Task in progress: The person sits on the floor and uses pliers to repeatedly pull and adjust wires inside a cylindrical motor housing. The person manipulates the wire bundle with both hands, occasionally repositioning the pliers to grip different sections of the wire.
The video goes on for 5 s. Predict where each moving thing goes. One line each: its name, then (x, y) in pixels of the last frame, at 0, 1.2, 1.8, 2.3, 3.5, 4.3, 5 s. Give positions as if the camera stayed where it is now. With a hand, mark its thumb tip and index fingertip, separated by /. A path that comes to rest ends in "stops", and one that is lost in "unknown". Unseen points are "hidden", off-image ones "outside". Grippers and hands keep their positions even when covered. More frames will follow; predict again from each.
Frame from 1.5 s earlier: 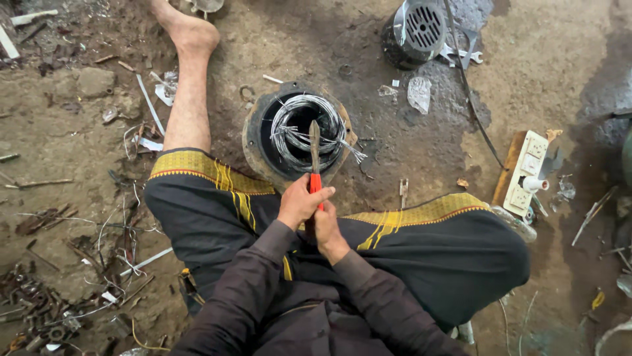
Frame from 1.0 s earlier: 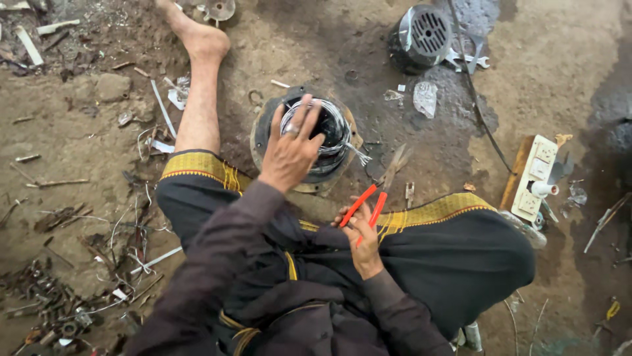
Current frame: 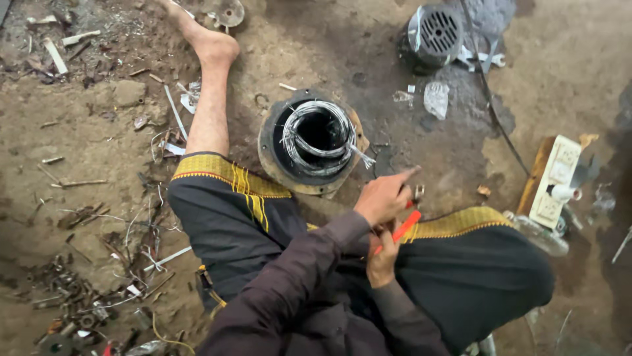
red-handled pliers: (409, 208) (400, 209) (361, 204) (342, 202) (327, 174) (327, 171) (323, 166)
left hand: (410, 189)/(420, 167) (303, 159)/(314, 144) (309, 147)/(310, 148) (305, 143)/(309, 143) (300, 203)/(295, 193) (295, 214)/(289, 206) (302, 171)/(294, 151)
right hand: (382, 226)/(387, 209) (364, 233)/(378, 208) (339, 240)/(347, 211) (330, 244)/(328, 219) (314, 206)/(311, 196) (319, 196)/(313, 195) (307, 184)/(304, 186)

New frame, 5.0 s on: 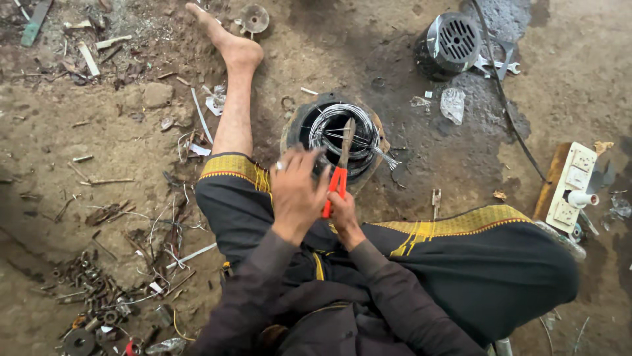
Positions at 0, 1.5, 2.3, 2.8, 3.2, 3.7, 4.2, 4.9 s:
red-handled pliers: (342, 168) (408, 216) (386, 217) (381, 216) (373, 216) (340, 188) (339, 176) (340, 175)
left hand: (327, 171)/(320, 151) (393, 189)/(397, 147) (328, 173)/(325, 137) (332, 157)/(348, 137) (329, 139)/(325, 143) (333, 133)/(327, 131) (337, 128)/(340, 119) (315, 201)/(326, 175)
right hand: (326, 185)/(323, 188) (384, 240)/(380, 226) (363, 245)/(366, 226) (360, 246)/(361, 228) (355, 248)/(359, 226) (333, 213)/(325, 217) (330, 198)/(323, 200) (332, 195)/(329, 199)

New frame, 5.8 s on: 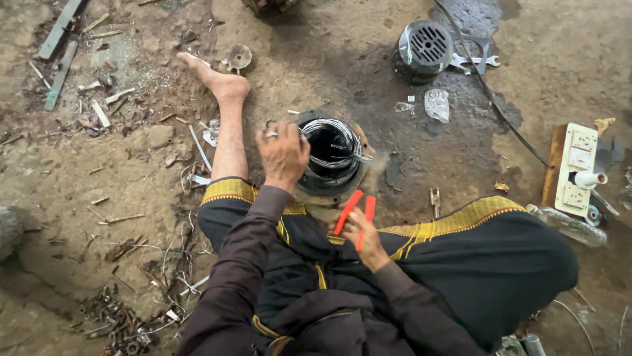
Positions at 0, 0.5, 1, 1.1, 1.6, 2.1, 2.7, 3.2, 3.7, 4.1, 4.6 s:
red-handled pliers: (366, 194) (372, 213) (418, 216) (408, 218) (366, 219) (340, 210) (333, 187) (335, 187) (337, 185) (365, 208) (389, 203)
left hand: (304, 139)/(296, 134) (346, 190)/(315, 159) (354, 182)/(363, 158) (332, 166)/(339, 152) (318, 166)/(316, 168) (319, 146)/(321, 145) (320, 147)/(322, 146) (321, 147)/(325, 143) (320, 160)/(319, 146) (301, 145)/(286, 124) (366, 196)/(356, 160)
right hand: (354, 213)/(342, 206) (359, 244)/(351, 226) (388, 234)/(389, 214) (382, 235)/(382, 215) (354, 249)/(354, 225) (336, 234)/(327, 234) (323, 209)/(322, 209) (329, 205)/(325, 206) (330, 207)/(329, 209) (356, 231)/(354, 220) (374, 226)/(375, 212)

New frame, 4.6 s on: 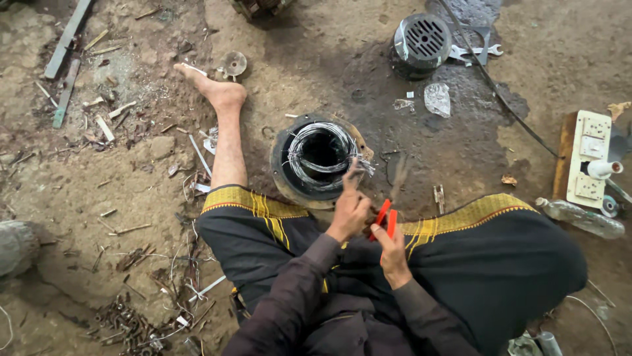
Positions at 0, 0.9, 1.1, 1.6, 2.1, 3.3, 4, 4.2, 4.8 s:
red-handled pliers: (391, 203) (383, 202) (366, 205) (334, 199) (329, 187) (329, 187) (339, 189) (339, 189) (336, 179)
left hand: (367, 197)/(355, 161) (311, 153)/(309, 158) (308, 157)/(309, 154) (313, 149)/(312, 148) (317, 147)/(317, 147) (332, 192)/(322, 196) (355, 201)/(334, 207) (334, 196)/(320, 204) (318, 161)/(314, 151)
right hand: (377, 226)/(378, 212) (367, 228)/(371, 211) (358, 234)/(357, 216) (334, 211)/(321, 224) (316, 200)/(315, 201) (321, 220)/(339, 197) (343, 212)/(335, 217) (336, 209)/(331, 220) (332, 198)/(329, 206)

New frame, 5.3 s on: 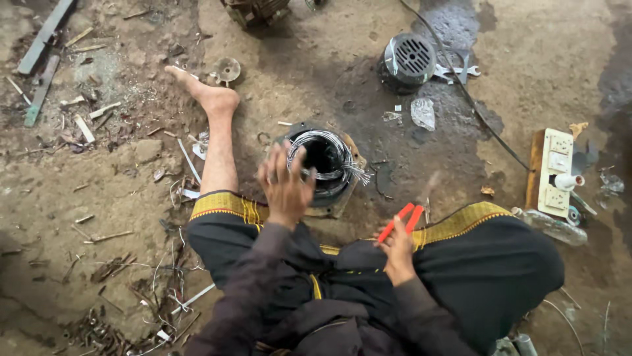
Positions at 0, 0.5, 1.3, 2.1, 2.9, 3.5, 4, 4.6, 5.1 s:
red-handled pliers: (417, 205) (365, 196) (351, 222) (345, 225) (336, 230) (336, 209) (345, 196) (332, 199) (329, 199)
left hand: (312, 170)/(300, 149) (281, 225)/(278, 215) (312, 180)/(314, 174) (311, 178)/(312, 177) (312, 167)/(311, 169) (314, 154)/(314, 156) (284, 216)/(283, 206) (281, 228)/(281, 220) (303, 204)/(300, 192)
right hand: (397, 216)/(385, 220) (359, 213)/(356, 219) (349, 251)/(340, 242) (346, 251)/(337, 263) (335, 259)/(328, 270) (343, 220)/(330, 244) (350, 200)/(358, 228) (329, 223)/(327, 228) (322, 224)/(316, 222)

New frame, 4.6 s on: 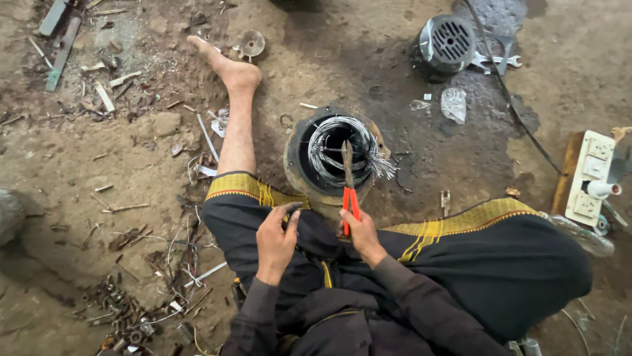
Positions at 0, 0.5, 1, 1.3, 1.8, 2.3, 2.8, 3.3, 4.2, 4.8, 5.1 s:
red-handled pliers: (349, 187) (346, 187) (360, 195) (349, 208) (410, 194) (349, 193) (364, 197) (368, 202) (359, 206) stops
left hand: (297, 214)/(298, 206) (321, 192)/(320, 180) (323, 135)/(317, 128) (318, 142)/(306, 120) (317, 144)/(309, 119) (321, 174)/(324, 155) (326, 177)/(330, 167) (340, 151)/(336, 151) (339, 142)/(338, 141) (340, 147)/(336, 141) (339, 152)/(337, 146)
right hand: (343, 211)/(341, 215) (337, 212)/(330, 209) (352, 215)/(345, 221) (341, 229)/(341, 226) (395, 200)/(379, 204) (347, 214)/(340, 222) (359, 219)/(347, 231) (363, 226)/(351, 237) (357, 230)/(345, 238) (365, 226)/(352, 239) (363, 224)/(352, 239)

